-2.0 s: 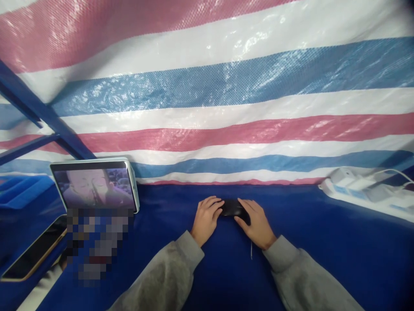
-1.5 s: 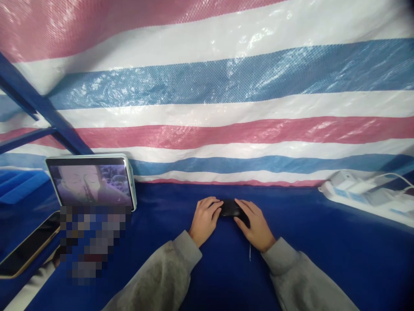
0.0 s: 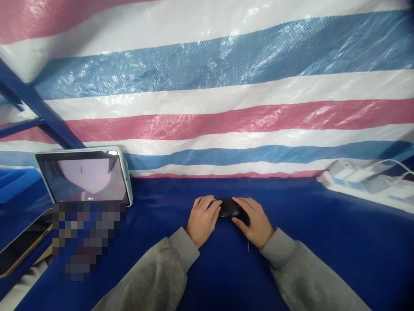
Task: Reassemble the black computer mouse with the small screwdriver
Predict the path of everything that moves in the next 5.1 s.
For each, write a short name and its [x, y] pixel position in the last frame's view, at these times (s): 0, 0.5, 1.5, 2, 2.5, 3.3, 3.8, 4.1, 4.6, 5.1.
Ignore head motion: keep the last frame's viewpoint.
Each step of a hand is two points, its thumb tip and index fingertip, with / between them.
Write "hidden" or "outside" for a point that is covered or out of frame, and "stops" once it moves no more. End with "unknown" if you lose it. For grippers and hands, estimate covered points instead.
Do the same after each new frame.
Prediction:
small red and blue screwdriver: [248, 243] [248, 243] [248, 243] [248, 243] [248, 243] [248, 243] [251, 218] [253, 204] [253, 200] [253, 200]
left hand: [217, 207]/[223, 203] [217, 208]/[224, 205] [218, 203]/[225, 197] [218, 203]/[225, 197] [223, 205]/[222, 194] [227, 210]/[230, 194] [227, 209]/[230, 195] [227, 210]/[230, 196] [228, 210]/[228, 204] [224, 207]/[226, 207]
right hand: [233, 217]/[233, 200] [233, 217]/[232, 199] [234, 209]/[232, 194] [237, 209]/[235, 192] [237, 207]/[237, 193] [246, 200]/[246, 193] [249, 201]/[248, 197] [262, 193]/[265, 186] [260, 196]/[268, 192] [260, 196]/[268, 192]

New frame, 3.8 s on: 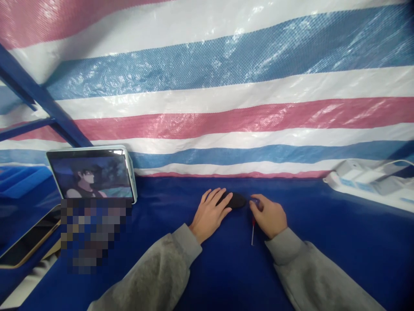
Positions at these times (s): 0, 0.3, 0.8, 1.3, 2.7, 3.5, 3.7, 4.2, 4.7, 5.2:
small red and blue screwdriver: [255, 217] [257, 202] [257, 199] [257, 198] [242, 177] [237, 181] [236, 183] [243, 184] [243, 186] [243, 188]
left hand: [230, 208]/[233, 195] [230, 209]/[233, 196] [231, 209]/[231, 203] [227, 206]/[229, 207] [229, 209]/[236, 199] stops
right hand: [252, 200]/[251, 197] [265, 192]/[269, 186] [263, 195]/[271, 192] [263, 195]/[272, 192] [246, 176]/[248, 168] [242, 180]/[245, 172] [242, 180]/[244, 172] [254, 179]/[250, 177] [249, 178]/[252, 181] [244, 181]/[248, 181]

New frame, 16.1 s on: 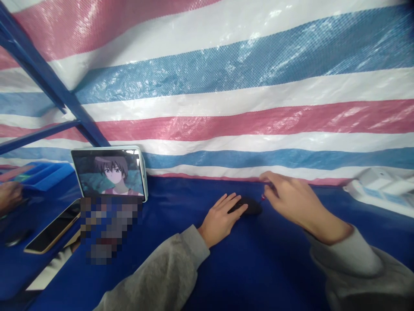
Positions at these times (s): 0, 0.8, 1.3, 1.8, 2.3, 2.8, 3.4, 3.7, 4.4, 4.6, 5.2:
black computer mouse: [247, 207] [247, 207] [247, 207] [247, 205] [244, 205] stops
small red and blue screwdriver: [267, 193] [269, 195] [265, 190] [278, 217] [263, 218] [265, 224] stops
left hand: [238, 216]/[249, 207] [238, 215]/[249, 207] [238, 216]/[249, 206] [237, 216]/[246, 205] [235, 216]/[244, 202] [234, 205]/[239, 196] [232, 205]/[237, 197] [230, 205]/[236, 201] [231, 204]/[234, 205] stops
right hand: [266, 184]/[261, 180] [260, 184]/[263, 182] [255, 186]/[260, 186] [276, 193]/[278, 186] [261, 205]/[262, 197] [258, 210]/[259, 193] [249, 217]/[248, 197] stops

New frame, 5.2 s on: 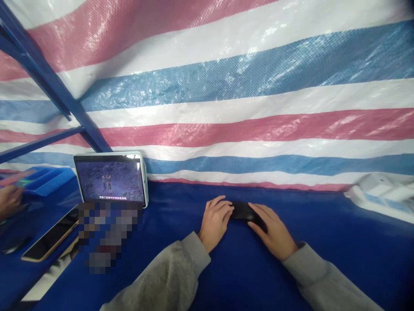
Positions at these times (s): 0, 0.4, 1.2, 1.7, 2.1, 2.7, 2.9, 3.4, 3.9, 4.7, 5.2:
small red and blue screwdriver: [266, 232] [266, 232] [266, 232] [266, 232] [266, 232] [269, 226] [265, 197] [249, 190] [254, 196] [254, 201] [256, 200]
left hand: [231, 210]/[237, 210] [232, 210]/[237, 210] [241, 219]/[240, 205] [236, 210]/[237, 200] [244, 224]/[246, 204] [238, 219]/[247, 208] stops
right hand: [250, 222]/[249, 204] [250, 222]/[249, 204] [251, 222]/[250, 205] [254, 219]/[253, 205] [260, 213]/[256, 204] [265, 213]/[265, 202] [266, 188]/[268, 176] [258, 186]/[260, 183] [261, 191]/[262, 192] [263, 190]/[251, 188] [264, 188]/[252, 184]

